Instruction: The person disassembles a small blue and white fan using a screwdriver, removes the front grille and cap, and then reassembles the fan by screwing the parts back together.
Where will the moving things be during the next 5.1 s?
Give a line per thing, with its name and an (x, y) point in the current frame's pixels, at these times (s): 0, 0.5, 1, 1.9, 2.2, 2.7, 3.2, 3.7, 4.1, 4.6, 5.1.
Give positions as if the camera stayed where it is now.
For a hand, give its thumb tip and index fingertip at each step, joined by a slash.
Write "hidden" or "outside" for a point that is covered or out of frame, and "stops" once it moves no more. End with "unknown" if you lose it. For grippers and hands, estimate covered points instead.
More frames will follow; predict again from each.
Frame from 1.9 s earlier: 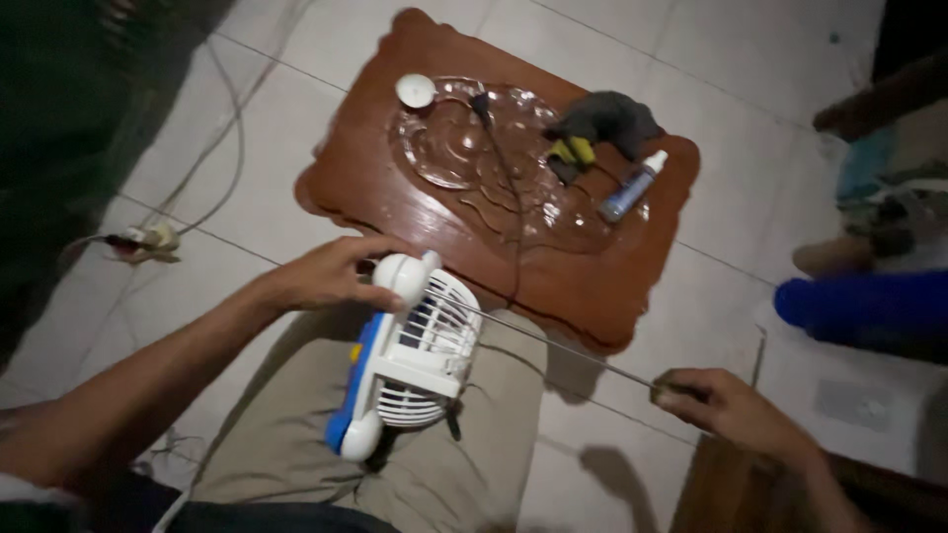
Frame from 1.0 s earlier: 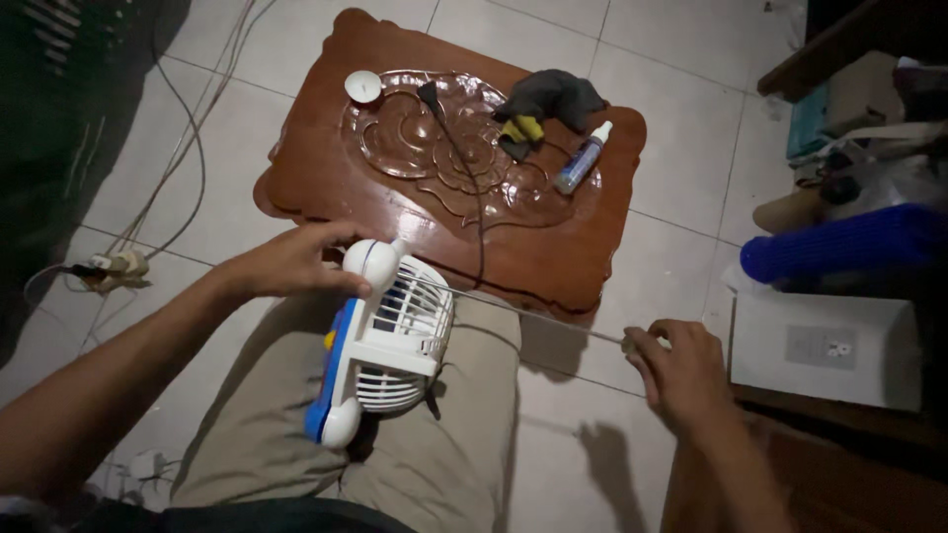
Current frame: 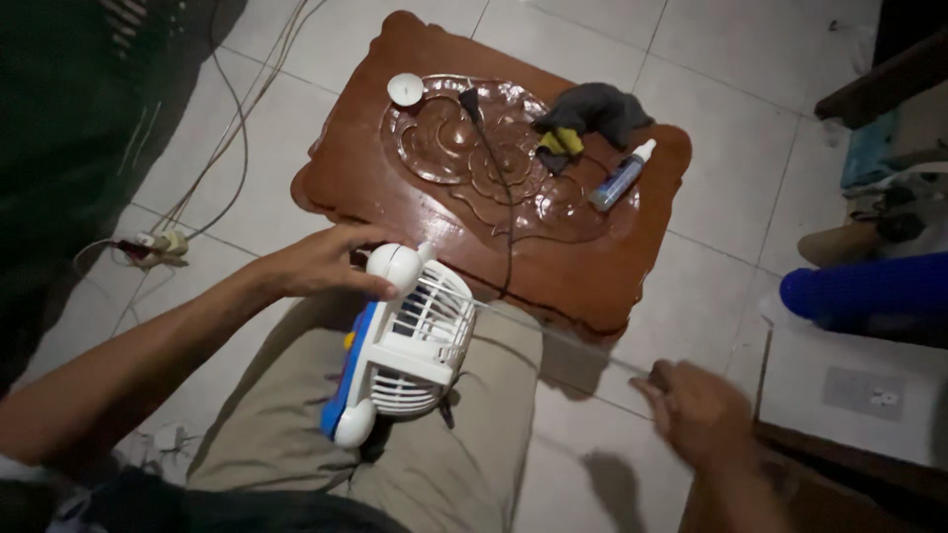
right hand: (635, 384)/(653, 377) (635, 391)/(643, 364) (654, 389)/(654, 417) (641, 375)/(653, 361) (658, 396)/(641, 380) (645, 376)/(647, 368) (645, 377)/(651, 361) (650, 388)/(645, 406) (642, 391)/(652, 391) (635, 381)/(652, 355) (652, 384)/(652, 403)

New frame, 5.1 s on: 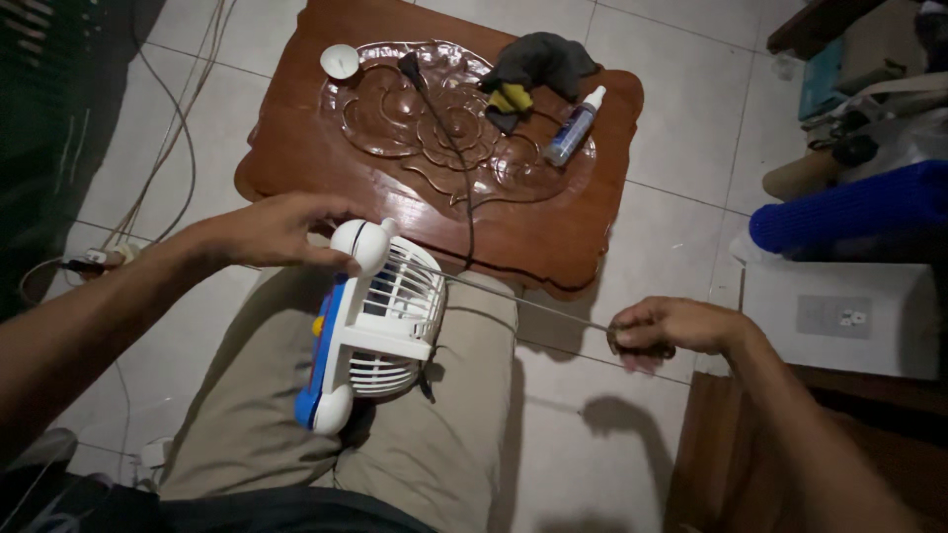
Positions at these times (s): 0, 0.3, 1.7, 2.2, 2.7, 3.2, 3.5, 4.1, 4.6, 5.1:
small blue and white fan: (369, 327) (368, 323) (358, 328) (355, 324) (355, 329) (362, 328) (369, 323) (388, 319) (370, 371) (379, 386)
long green-handled screwdriver: (554, 311) (548, 290) (542, 297) (528, 294) (526, 300) (536, 303) (542, 296) (573, 305) hidden hidden
left hand: (352, 270)/(378, 224) (347, 269)/(368, 228) (363, 279)/(383, 239) (363, 278)/(376, 226) (359, 282)/(376, 237) (363, 280)/(388, 233) (368, 264)/(396, 222) (414, 244)/(437, 200) (447, 250)/(461, 226) (429, 312)/(478, 261)
right hand: (620, 339)/(622, 357) (625, 320)/(621, 304) (382, 265)/(400, 224) (382, 272)/(402, 236) (382, 278)/(403, 244) (395, 274)/(408, 244) (409, 266)/(417, 238) (465, 258)/(470, 219) (489, 264)/(470, 241) (510, 287)/(495, 265)

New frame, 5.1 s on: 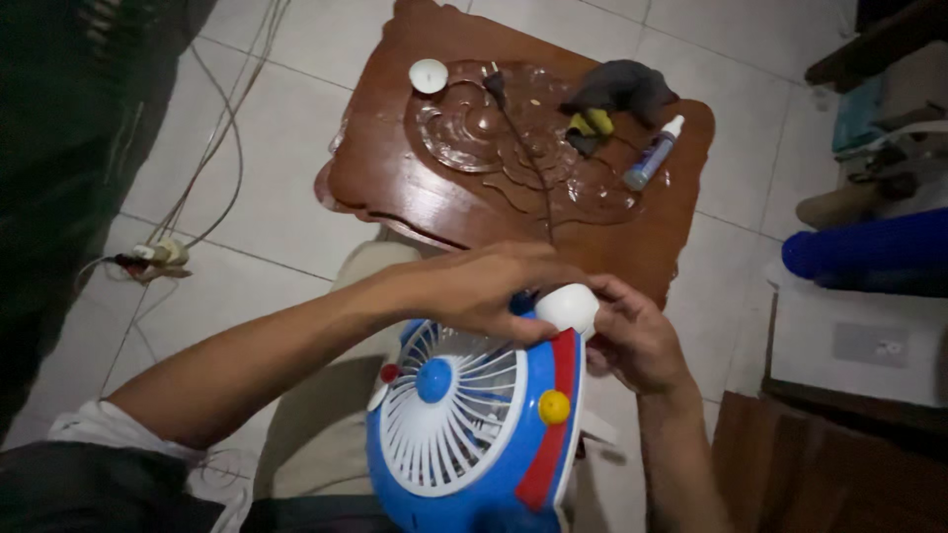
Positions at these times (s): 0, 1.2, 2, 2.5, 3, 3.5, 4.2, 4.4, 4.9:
small blue and white fan: (477, 407) (469, 401) (468, 403) (464, 403) (464, 399) (462, 395) (437, 382) (415, 376) (415, 355)
long green-handled screwdriver: hidden hidden hidden hidden hidden hidden (720, 410) (704, 394) (652, 330)
left hand: (544, 339)/(588, 288) (555, 339)/(580, 293) (558, 346)/(579, 304) (546, 343)/(576, 302) (553, 337)/(581, 299) (552, 328)/(586, 293) (450, 337)/(469, 260) (412, 329)/(429, 255) (385, 314)/(403, 241)
right hand: (601, 311)/(577, 287) (595, 319)/(575, 298) (593, 328)/(575, 305) (589, 325)/(573, 304) (588, 322)/(570, 302) (592, 320)/(577, 303) (461, 317)/(483, 275) (430, 323)/(455, 258) (754, 388)/(760, 362)

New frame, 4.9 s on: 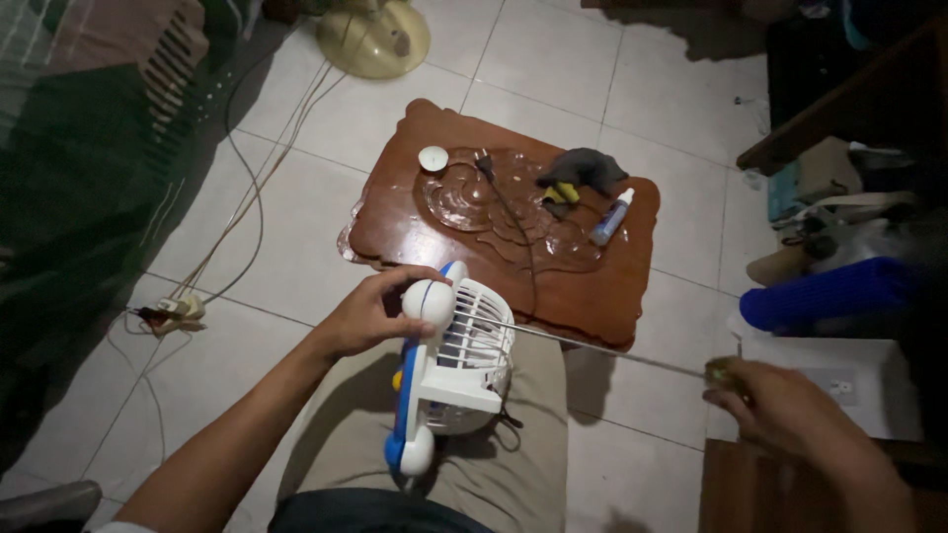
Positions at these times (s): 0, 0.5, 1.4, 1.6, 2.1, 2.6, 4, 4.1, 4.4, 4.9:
small blue and white fan: (449, 367) (450, 243) (419, 226) (417, 224) (412, 216) (412, 220) (430, 209) stops
long green-handled screwdriver: (630, 357) (589, 348) (512, 346) (496, 345) (487, 313) (494, 320) (515, 305) (520, 302) (533, 290) (531, 292)
left hand: (428, 333)/(441, 281) (441, 217)/(478, 176) (422, 222)/(372, 188) (420, 210)/(376, 179) (422, 193)/(385, 164) (423, 195)/(394, 168) (431, 190)/(422, 170) (431, 189)/(418, 178) (435, 185)/(435, 129) (441, 184)/(435, 167)
right hand: (708, 395)/(713, 379) (649, 413)/(644, 418) unknown

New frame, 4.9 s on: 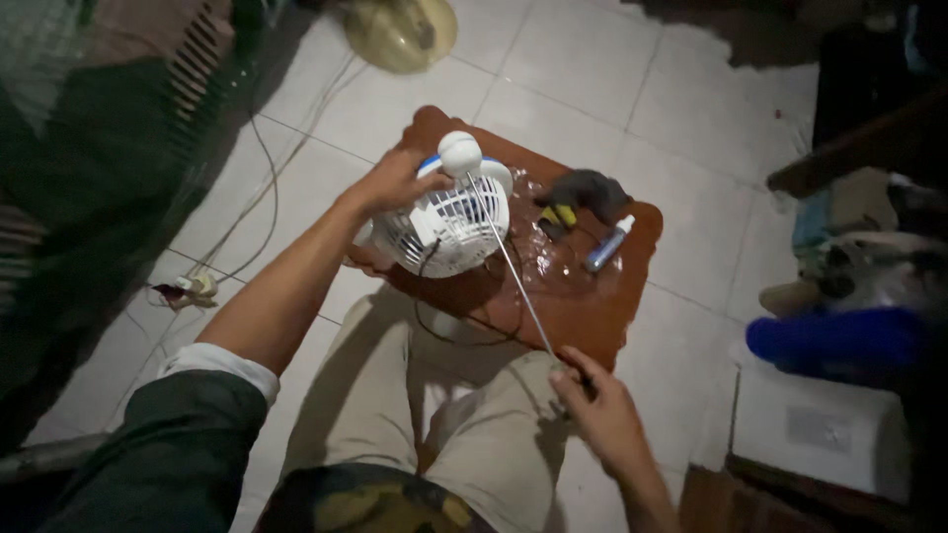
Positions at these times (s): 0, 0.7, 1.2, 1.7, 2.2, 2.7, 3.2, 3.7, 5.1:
small blue and white fan: (441, 213) (441, 214) (444, 208) (447, 213) (452, 233) (461, 234) (471, 255) stops
long green-handled screwdriver: (530, 308) (531, 326) (528, 319) (528, 336) (567, 401) (567, 403) (556, 400) (556, 398) (617, 333)
left hand: (450, 188)/(447, 169) (443, 186)/(426, 176) (444, 180)/(431, 168) (450, 189)/(436, 178) (472, 269)/(483, 222) (490, 288)/(503, 262) (492, 312)/(509, 284) (496, 311)/(516, 281) (587, 337)/(611, 319)
right hand: (560, 372)/(562, 359) (573, 390)/(549, 398) (562, 378)/(538, 385) (559, 398)/(538, 398) (568, 473)/(544, 462) (558, 484)/(540, 470) (551, 482)/(532, 469) (547, 478)/(543, 455) (613, 348)/(625, 316)

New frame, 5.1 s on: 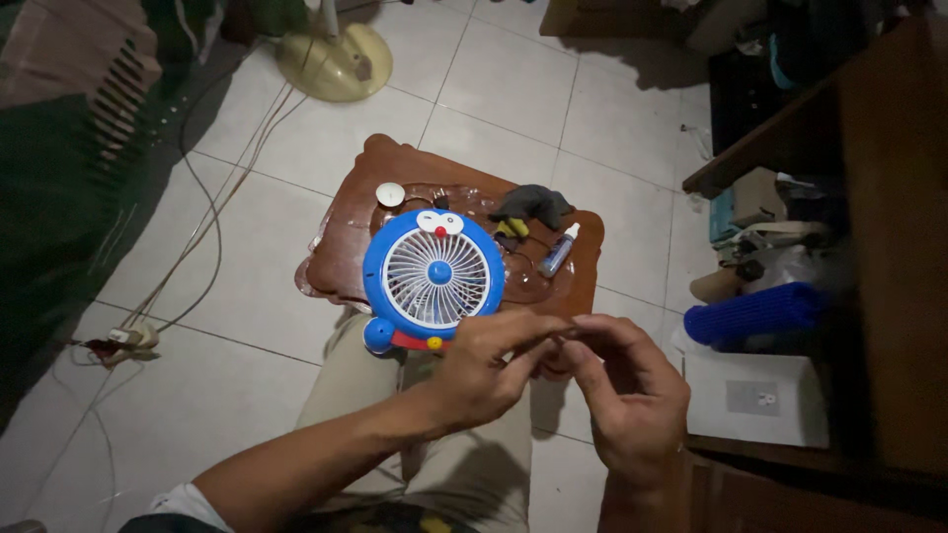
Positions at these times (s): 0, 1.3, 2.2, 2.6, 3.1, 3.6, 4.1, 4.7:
small blue and white fan: (434, 281) (434, 281) (435, 274) (432, 268) (422, 272) (417, 296) (383, 334) (373, 340)
long green-handled screwdriver: (575, 338) (494, 380) (515, 323) (511, 304) (497, 269) (485, 183) (414, 218) (399, 247)
left hand: (548, 344)/(568, 325) (465, 266)/(478, 251) (412, 312)/(359, 266) (408, 316)/(359, 264) (391, 301)/(383, 278) (377, 302)/(398, 314) (360, 348)/(388, 377) (378, 281)/(398, 262)
right hand: (573, 352)/(580, 322) (503, 414)/(490, 408) (485, 331)/(501, 338) (469, 326)/(496, 317) (467, 315)/(490, 297) (446, 261)/(470, 237) (391, 280)/(411, 270) (389, 286)/(399, 270)

